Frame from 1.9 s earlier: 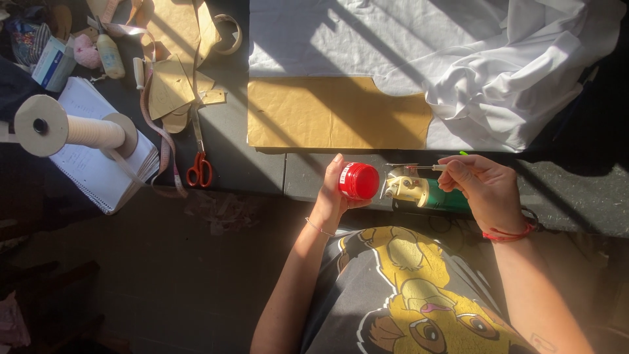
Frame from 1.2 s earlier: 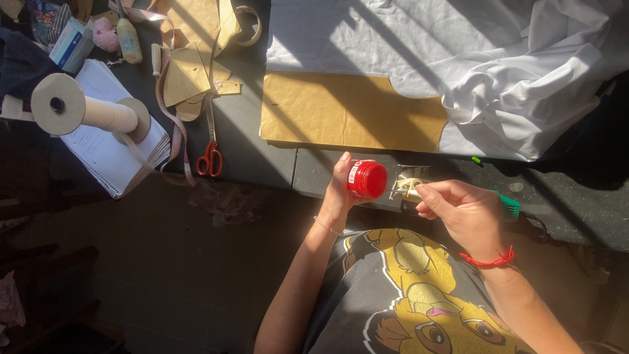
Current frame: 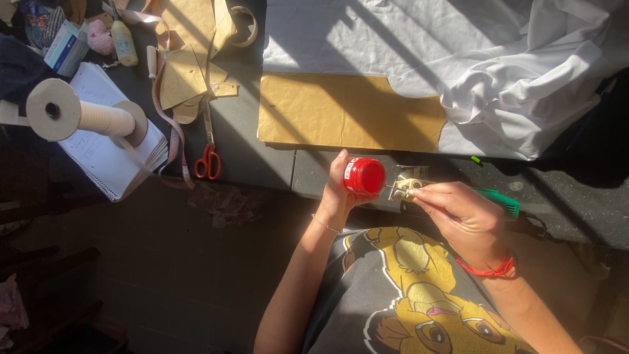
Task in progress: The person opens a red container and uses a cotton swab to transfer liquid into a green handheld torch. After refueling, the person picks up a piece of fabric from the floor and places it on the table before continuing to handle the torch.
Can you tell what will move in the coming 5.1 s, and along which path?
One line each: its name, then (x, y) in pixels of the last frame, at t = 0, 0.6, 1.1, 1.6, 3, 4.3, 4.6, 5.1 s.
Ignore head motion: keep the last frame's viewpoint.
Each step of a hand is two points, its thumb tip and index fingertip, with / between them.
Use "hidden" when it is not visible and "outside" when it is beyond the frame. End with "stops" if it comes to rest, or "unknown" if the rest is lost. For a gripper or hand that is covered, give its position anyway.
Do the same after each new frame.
red jar with white label: (364, 176) (363, 174) (364, 177) (323, 185) (358, 192) (370, 194) (358, 200) (321, 228)
red screw lid: hidden (371, 193) (373, 197) (361, 192) (379, 192) (384, 200) (384, 193) (330, 231)
small white-handled metal tool: (405, 191) (403, 186) (409, 187) (420, 174) (424, 201) (426, 211) (428, 176) (378, 218)
left hand: (345, 150)/(370, 161) (346, 150)/(374, 161) (347, 153)/(375, 165) (315, 165)/(350, 171) (332, 181)/(364, 175) (349, 177)/(365, 182) (368, 207)/(350, 179) (316, 221)/(322, 214)
right hand: (412, 197)/(411, 195) (410, 194)/(405, 193) (419, 193)/(417, 187) (421, 190)/(412, 166) (379, 209)/(417, 217) (385, 219)/(430, 215) (387, 205)/(425, 193) (339, 252)/(371, 229)

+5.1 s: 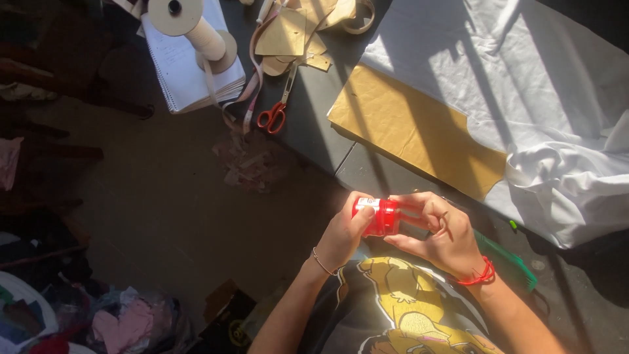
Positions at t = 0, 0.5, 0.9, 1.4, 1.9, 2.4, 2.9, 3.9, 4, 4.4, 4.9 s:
red jar with white label: (368, 216) (242, 201) (129, 108) (170, 57) stops
red screw lid: (390, 217) (245, 190) (126, 98) (160, 47) stops
small white-handled metal tool: (442, 225) (278, 158) (140, 86) (199, 128) (230, 150) (250, 164) (256, 168) (202, 157) (183, 154) (120, 147) (104, 58)
left hand: (371, 206)/(372, 205) (257, 209)/(216, 190) (123, 150)/(86, 131) (191, 220)/(197, 214) (227, 194)/(232, 195) (251, 185)/(257, 187) (248, 181)/(253, 186) (210, 156)/(217, 158) (199, 157)/(204, 157) (111, 149)/(135, 142) (112, 60)/(112, 65)
right hand: (388, 241)/(431, 232) (250, 199)/(276, 179) (134, 116)/(142, 97) (173, 60)/(168, 30) (240, 181)/(245, 175) (247, 166)/(251, 164) (252, 170)/(256, 169) (201, 157)/(207, 148) (180, 154)/(193, 139) (120, 147)/(131, 113) (184, 133)/(192, 116)

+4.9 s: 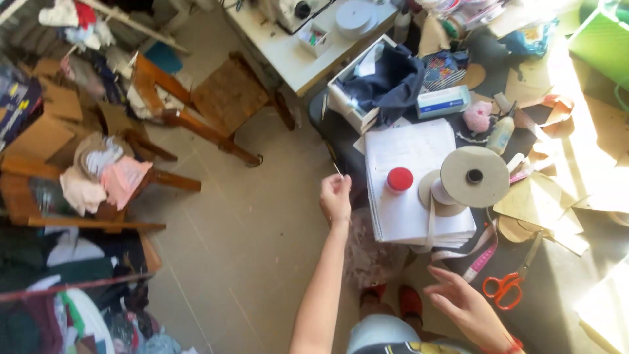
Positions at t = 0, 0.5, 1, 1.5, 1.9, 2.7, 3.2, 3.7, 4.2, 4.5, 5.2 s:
left hand: (347, 178)/(340, 179) (352, 134)/(347, 133) (506, 277)/(510, 290) outside outside outside outside outside outside outside outside
right hand: (432, 296)/(430, 268) (437, 310)/(438, 292) outside outside outside outside outside outside outside outside outside

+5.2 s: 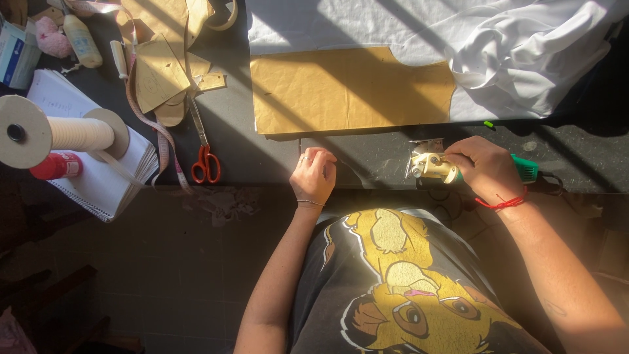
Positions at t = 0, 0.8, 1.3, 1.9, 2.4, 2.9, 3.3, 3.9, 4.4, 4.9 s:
right hand: (449, 157)/(447, 156) (451, 161)/(446, 158) (449, 161)/(443, 161) (460, 163)/(464, 175) (452, 159)/(444, 157) (455, 159)/(444, 161) (450, 160)/(443, 160) (444, 157)/(452, 156) (445, 157)/(447, 156) (454, 161)/(447, 155)

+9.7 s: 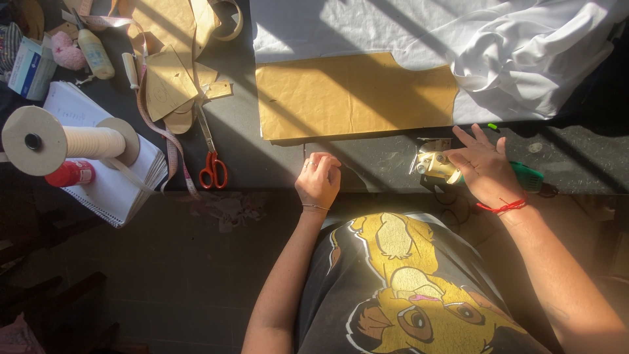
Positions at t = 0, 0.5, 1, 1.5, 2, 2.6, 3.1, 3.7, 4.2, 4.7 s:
right hand: (452, 155)/(439, 159) (454, 156)/(444, 158) (458, 155)/(446, 159) (465, 153)/(450, 159) (457, 155)/(444, 156) (457, 154)/(444, 158) (457, 157)/(444, 157) (461, 157)/(448, 159) (459, 156)/(447, 157) (457, 160)/(442, 158)

